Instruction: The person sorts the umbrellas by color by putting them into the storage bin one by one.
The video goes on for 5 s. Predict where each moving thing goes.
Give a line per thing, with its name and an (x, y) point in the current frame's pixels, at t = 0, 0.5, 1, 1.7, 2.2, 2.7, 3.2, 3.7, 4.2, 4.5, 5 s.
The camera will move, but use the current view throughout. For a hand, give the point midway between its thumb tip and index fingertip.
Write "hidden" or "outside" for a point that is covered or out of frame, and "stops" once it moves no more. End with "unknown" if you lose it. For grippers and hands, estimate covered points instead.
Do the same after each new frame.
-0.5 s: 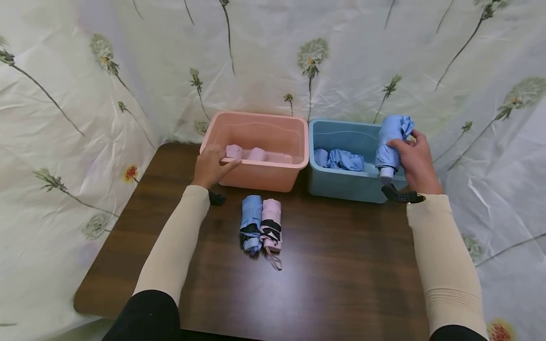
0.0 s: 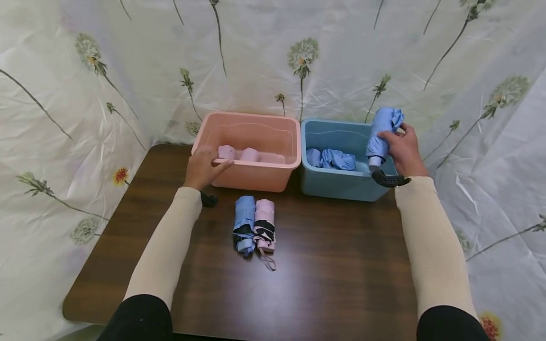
plain light blue folded umbrella: (383, 135) (385, 141) (381, 143) (375, 148) (370, 149) (360, 164) stops
right hand: (395, 127) (398, 134) (395, 137) (388, 142) (383, 143) (384, 143) (384, 142) (384, 136) (371, 134) (366, 137) (349, 149)

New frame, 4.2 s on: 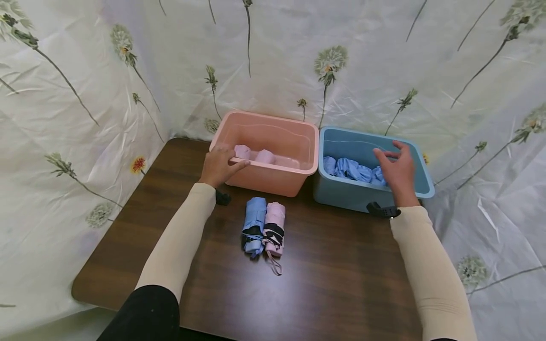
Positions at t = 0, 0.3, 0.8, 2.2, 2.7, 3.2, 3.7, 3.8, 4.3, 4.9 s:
right hand: (393, 146) (388, 149) (370, 160) (319, 199) (304, 207) (297, 213) (293, 215) (292, 215) (290, 214) (281, 213)

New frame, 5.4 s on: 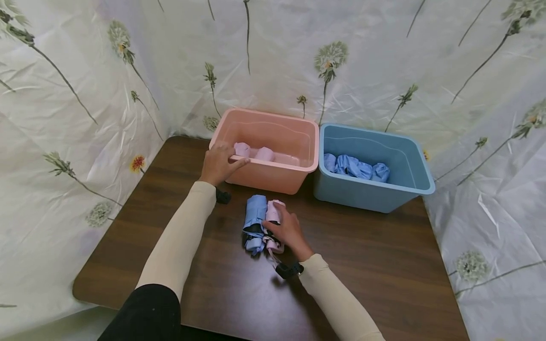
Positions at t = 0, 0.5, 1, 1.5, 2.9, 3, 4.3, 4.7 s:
pink and black folded umbrella: (274, 225) (275, 225) (277, 225) (278, 224) (279, 221) (279, 219) (281, 205) (284, 200)
right hand: (279, 210) (281, 210) (284, 210) (285, 210) (287, 206) (288, 204) (292, 191) (295, 186)

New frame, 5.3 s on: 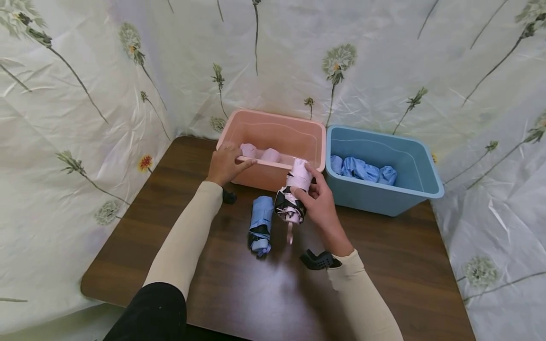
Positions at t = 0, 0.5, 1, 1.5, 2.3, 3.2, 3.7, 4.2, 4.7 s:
pink and black folded umbrella: (294, 190) (298, 169) (299, 155) (299, 145) (292, 139) (291, 148) (294, 151) (293, 153) (294, 160)
right hand: (309, 175) (315, 155) (318, 142) (320, 131) (312, 126) (308, 136) (308, 141) (305, 145) (303, 143)

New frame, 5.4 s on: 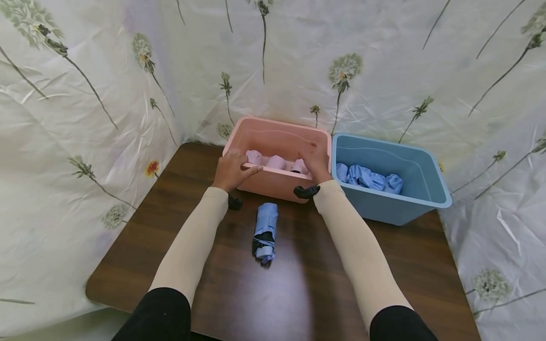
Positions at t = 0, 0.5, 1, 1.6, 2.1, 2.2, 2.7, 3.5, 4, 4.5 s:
right hand: (314, 145) (316, 143) (318, 142) (309, 152) (305, 167) (304, 171) (297, 190) (285, 210) (281, 211) (280, 212)

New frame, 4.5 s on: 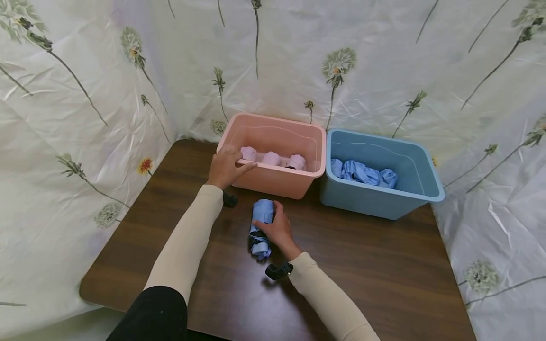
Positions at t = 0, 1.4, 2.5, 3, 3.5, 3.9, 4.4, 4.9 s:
blue and black folded umbrella: (262, 227) (284, 223) (329, 204) (361, 190) (392, 180) (410, 170) (421, 162) (421, 153)
right hand: (276, 209) (302, 202) (345, 186) (378, 173) (410, 163) (426, 152) (436, 146) (436, 136)

